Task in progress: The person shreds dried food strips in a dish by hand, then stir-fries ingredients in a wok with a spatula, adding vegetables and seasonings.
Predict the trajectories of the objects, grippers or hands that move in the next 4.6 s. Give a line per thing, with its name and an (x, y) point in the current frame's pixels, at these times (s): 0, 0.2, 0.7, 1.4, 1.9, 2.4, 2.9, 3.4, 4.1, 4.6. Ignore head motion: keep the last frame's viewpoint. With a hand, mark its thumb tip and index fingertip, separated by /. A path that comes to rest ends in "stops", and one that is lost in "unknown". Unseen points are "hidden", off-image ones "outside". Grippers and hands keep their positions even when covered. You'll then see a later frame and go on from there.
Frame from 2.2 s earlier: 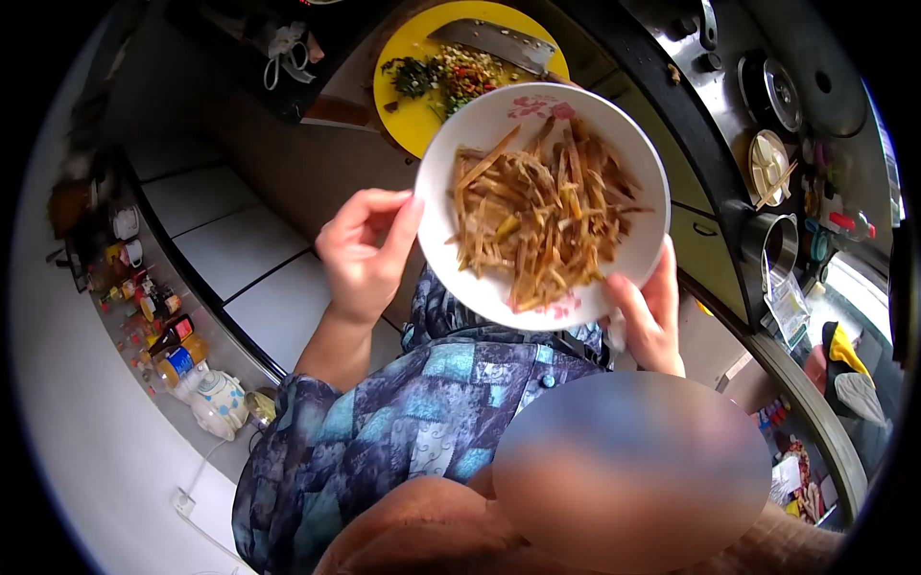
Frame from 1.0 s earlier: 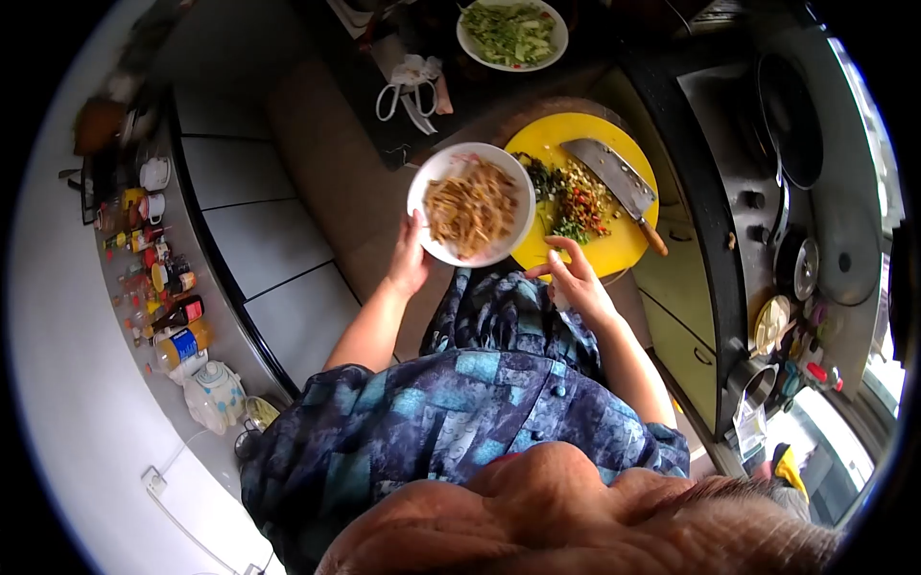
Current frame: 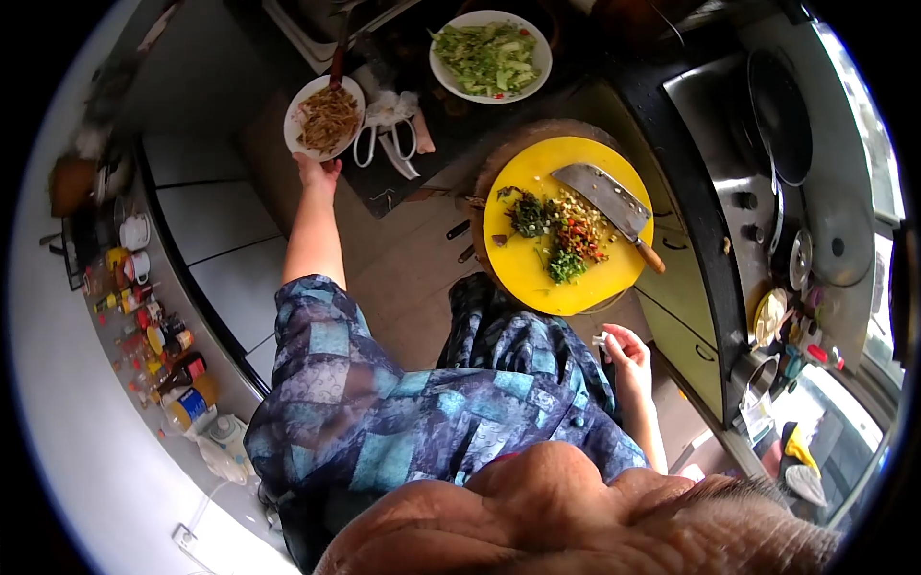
white dish of brown dried strips: (325, 118) (351, 118) stops
long metal spatula: (771, 161) (771, 161) (771, 161) (771, 161) (771, 161) (762, 180) (758, 166) (629, 135) (563, 264) (558, 246)
crumpled white tissue: (600, 342) (610, 346) (621, 329) (693, 306) (714, 169) (664, 219) (596, 279) (478, 317) hidden hidden
chopped chili and garlic: (578, 224) (578, 224) (578, 224) (578, 224) (578, 224) (578, 224) (578, 224) (578, 224) (578, 224) (481, 223)
left hand: (293, 152)/(313, 145) (291, 170)/(309, 165) (616, 345)/(635, 324) (704, 279)/(699, 293) (732, 150)/(723, 162) (780, 221)/(771, 235) (594, 246)/(600, 256) (469, 291)/(473, 292) (447, 270)/(446, 272) (466, 239)/(471, 221)
right hand: (608, 338)/(605, 330) (617, 340)/(612, 335) (633, 334)/(621, 311) (712, 360)/(706, 351) (748, 321)/(741, 311) (763, 197)/(757, 200) (779, 185)/(778, 192) (677, 176)/(677, 177) (620, 265)/(608, 268) (612, 249)/(599, 250)

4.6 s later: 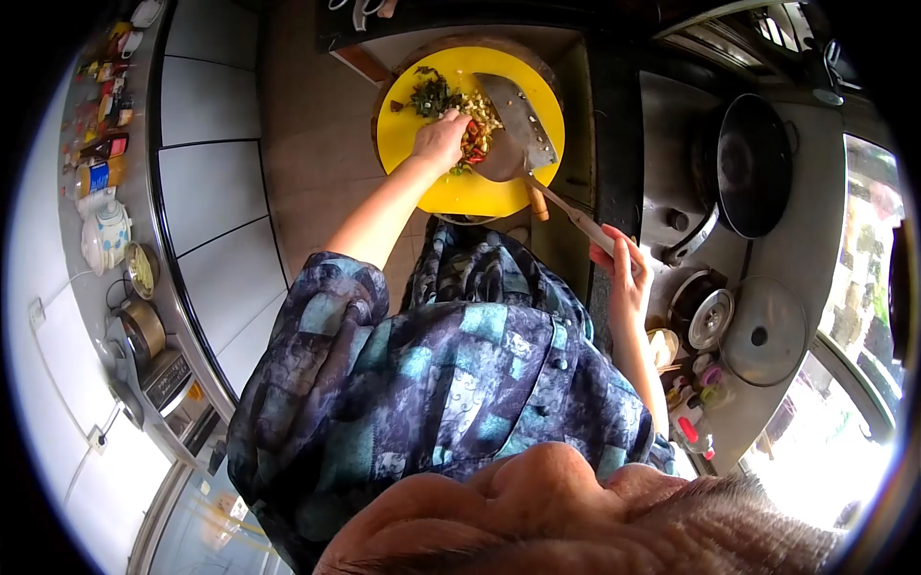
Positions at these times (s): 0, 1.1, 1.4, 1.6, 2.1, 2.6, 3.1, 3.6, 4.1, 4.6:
long metal spatula: (558, 203) (610, 203) (770, 253) (792, 271) (789, 280) (656, 245) (636, 214) (728, 276) (778, 284) (762, 215)
cleaver with wooden handle: (524, 128) (524, 128) (524, 128) (524, 128) (560, 151) (502, 146) (488, 167) (545, 144) (561, 139) (555, 133)
chopped chili and garlic: (476, 129) (536, 114) (745, 142) (774, 187) (753, 201) stops
left hand: (453, 139)/(469, 120) (468, 197)/(464, 190) (481, 195)/(477, 190) (488, 179)/(486, 171) (567, 211)/(546, 214) (472, 218)/(448, 223) (464, 238)/(442, 245) (501, 206)/(477, 205) (515, 195)/(495, 183) (526, 189)/(518, 169)
right hand: (622, 239)/(605, 228) (680, 294)/(669, 277) (762, 358)/(763, 336) (752, 323)/(761, 308) (772, 381)/(774, 361) (691, 288)/(684, 275) (686, 256)/(678, 243) (725, 355)/(725, 338) (735, 313)/(744, 301) (640, 382)/(658, 372)

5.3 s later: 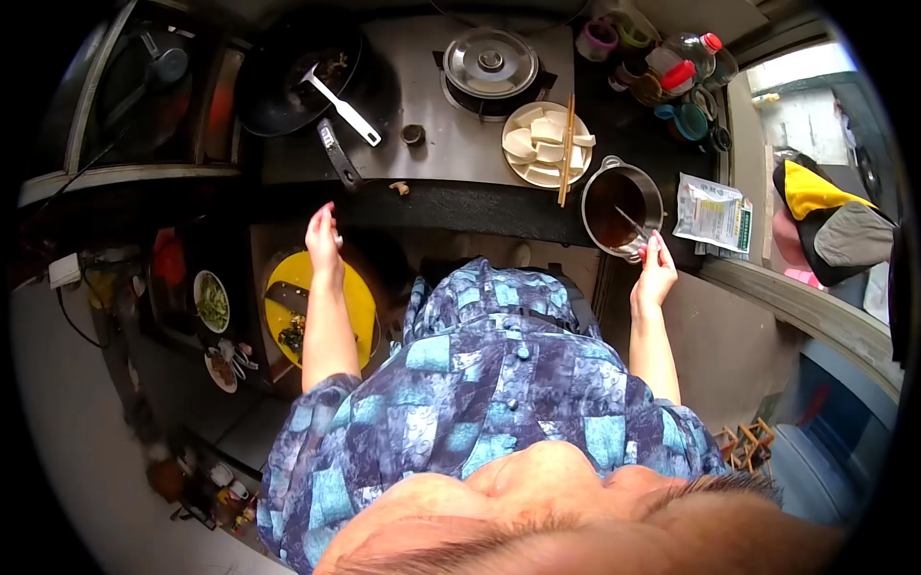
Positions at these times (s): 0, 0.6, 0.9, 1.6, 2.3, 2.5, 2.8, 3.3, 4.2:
long metal spatula: (340, 105) (340, 105) (335, 134) (517, 158) (590, 178) (598, 178) (586, 182) (590, 182) (506, 147)
black wok with long handle: (299, 76) (302, 77) (305, 96) (496, 92) (574, 115) (575, 115) (554, 111) (542, 108) (473, 73)
small metal ladle: (633, 224) (665, 201) (663, 210) (662, 231) (678, 173) (676, 164) (703, 196) (660, 222) (600, 89)
chopped chili and garlic: (331, 69) (331, 69) (350, 93) (518, 111) (576, 138) (574, 139) (575, 145) (542, 133) (483, 99)
left hand: (327, 207)/(334, 205) (333, 162)/(325, 167) (317, 218)/(308, 222) (452, 248)/(432, 242) (519, 248)/(499, 236) (524, 248)/(503, 236) (507, 248)/(489, 237) (502, 253)/(482, 241) (463, 250)/(444, 245)
right hand: (655, 238)/(656, 230) (682, 239)/(682, 232) (689, 243)/(685, 238) (690, 272)/(683, 264) (711, 223)/(705, 211) (665, 222)/(672, 211) (715, 256)/(713, 243) (676, 254)/(670, 247) (639, 148)/(637, 132)

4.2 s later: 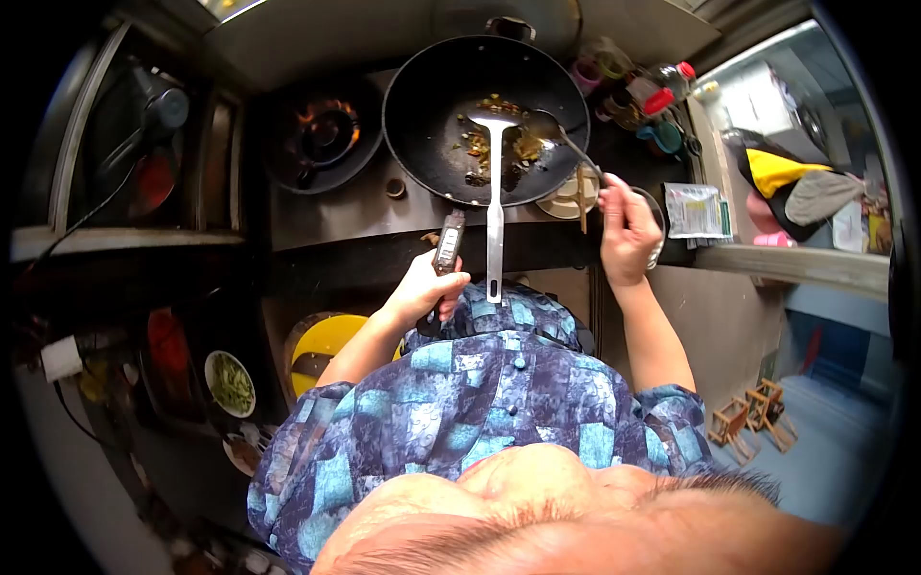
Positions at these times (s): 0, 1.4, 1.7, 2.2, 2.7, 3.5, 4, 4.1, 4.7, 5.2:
long metal spatula: (495, 203) (405, 154) (405, 154) (405, 154) (346, 144) (261, 136) (208, 199) (199, 226) (222, 149) (199, 127)
black wok with long handle: (485, 121) (364, 105) (345, 99) (345, 99) (345, 99) (345, 99) (314, 91) (310, 94) (291, 101) (274, 113)
small metal ladle: (573, 147) (428, 116) (488, 101) (653, 250) hidden hidden hidden hidden hidden hidden
crumpled white tissue: hidden hidden (411, 279) (458, 217) (377, 239) (266, 277) (293, 274) (298, 274) (323, 271) (330, 269)
chopped chili and garlic: (497, 141) (365, 107) (365, 107) (365, 107) (365, 107) (365, 107) (339, 111) (339, 109) (307, 93) (281, 104)
left hand: (470, 278)/(455, 274) (404, 242)/(408, 240) (405, 274)/(395, 261) (453, 229)/(449, 199) (234, 414)/(188, 406) (257, 284)/(257, 272) (320, 233)/(331, 248) (316, 237)/(326, 255) (330, 255)/(339, 269) (334, 261)/(338, 256)
right hand: (612, 191)/(611, 177) (460, 144)/(455, 134) (556, 125)/(542, 118) (690, 284)/(682, 277) (667, 242)/(676, 226) (351, 152)/(331, 149) (322, 179)/(298, 173) (317, 199)/(292, 194) (269, 87)/(264, 89) (232, 70)/(236, 66)

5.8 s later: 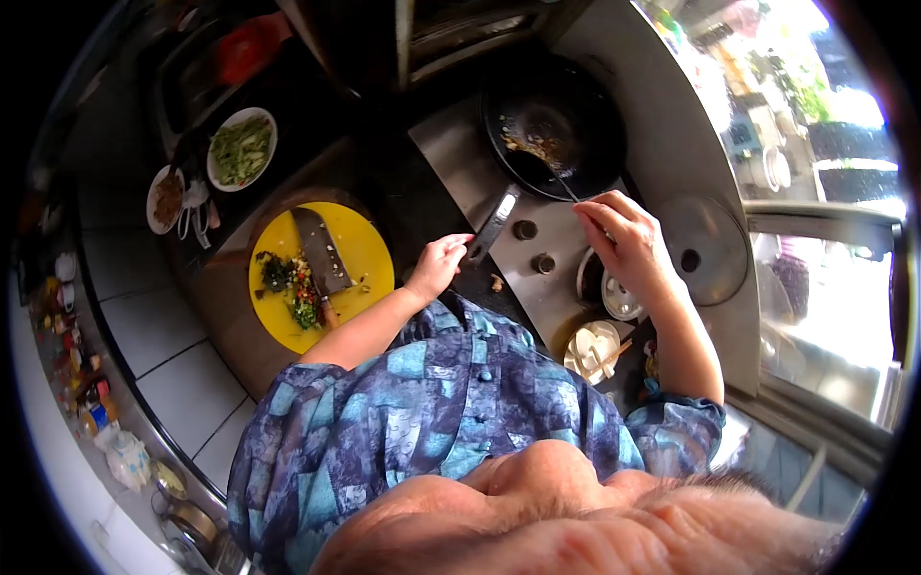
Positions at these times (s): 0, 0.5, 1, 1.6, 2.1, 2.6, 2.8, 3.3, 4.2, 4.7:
long metal spatula: (561, 183) (577, 147) (584, 140) (588, 182) (622, 157) (629, 156) (637, 187) (615, 196) (584, 178) (596, 197)
white bowl with red flower print: (242, 148) (242, 148) (240, 147) (275, 198) (365, 203) (439, 155) (466, 119) (472, 79) (387, 199) (396, 217)
sliced green vegetables: (240, 149) (240, 149) (240, 147) (276, 199) (369, 202) (454, 156) (495, 123) (582, 148) (558, 142) (555, 135)
crumpled white tissue: (343, 215) (271, 198) (251, 189) (273, 266) (345, 266) (402, 196) (447, 129) (414, 165) (351, 244) (355, 266)
chopped chili and garlic: (532, 145) (537, 126) (544, 137) (548, 134) (544, 142) (544, 142) (544, 142) hidden hidden hidden
left hand: (465, 248)/(472, 239) (258, 182)/(259, 185) (245, 177)/(242, 173) (269, 250)/(264, 246) (347, 249)/(344, 227) (412, 181)/(414, 153) (460, 107)/(462, 101) (496, 65)/(495, 49) (354, 222)/(356, 200) (356, 240)/(356, 217)
right hand: (586, 223)/(582, 209) (594, 201)/(586, 185) (593, 188)/(591, 172) (606, 230)/(602, 216) (655, 157)/(647, 153) (663, 196)/(655, 187) (669, 234)/(661, 223) (615, 258)/(620, 243) (590, 244)/(585, 226) (618, 248)/(618, 236)

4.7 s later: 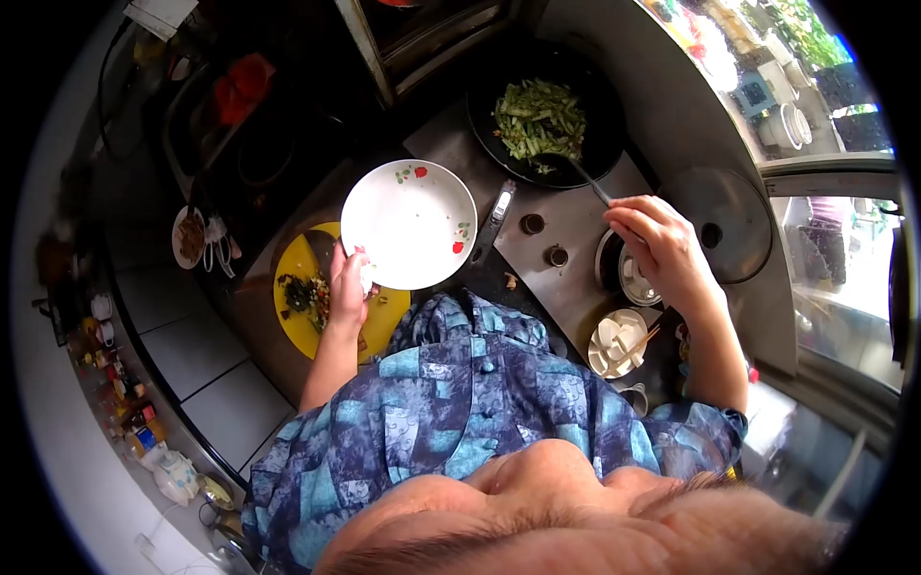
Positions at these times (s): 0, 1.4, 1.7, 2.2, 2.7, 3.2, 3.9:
long metal spatula: (587, 178) (551, 144) (575, 150) (567, 161) (561, 195) stops
white bowl with red flower print: (409, 224) (361, 215) (270, 201) (246, 176) (289, 174) stops
sliced green vegetables: (538, 121) (524, 126) (529, 104) (536, 124) stops
crumpled white tissue: (366, 277) (341, 280) (287, 243) (260, 204) (505, 211) (722, 442) (758, 429)
left hand: (363, 253)/(361, 231) (335, 259)/(329, 244) (274, 233)/(261, 234) (252, 195)/(259, 188) (485, 168)/(498, 187) (718, 437)/(719, 439) (763, 400)/(742, 405)
right hand: (617, 229)/(614, 217) (593, 211)/(585, 194) (596, 200)/(588, 184) (580, 245)/(572, 219) (588, 274)/(591, 249) (671, 340)/(672, 333) (695, 388)/(705, 394)

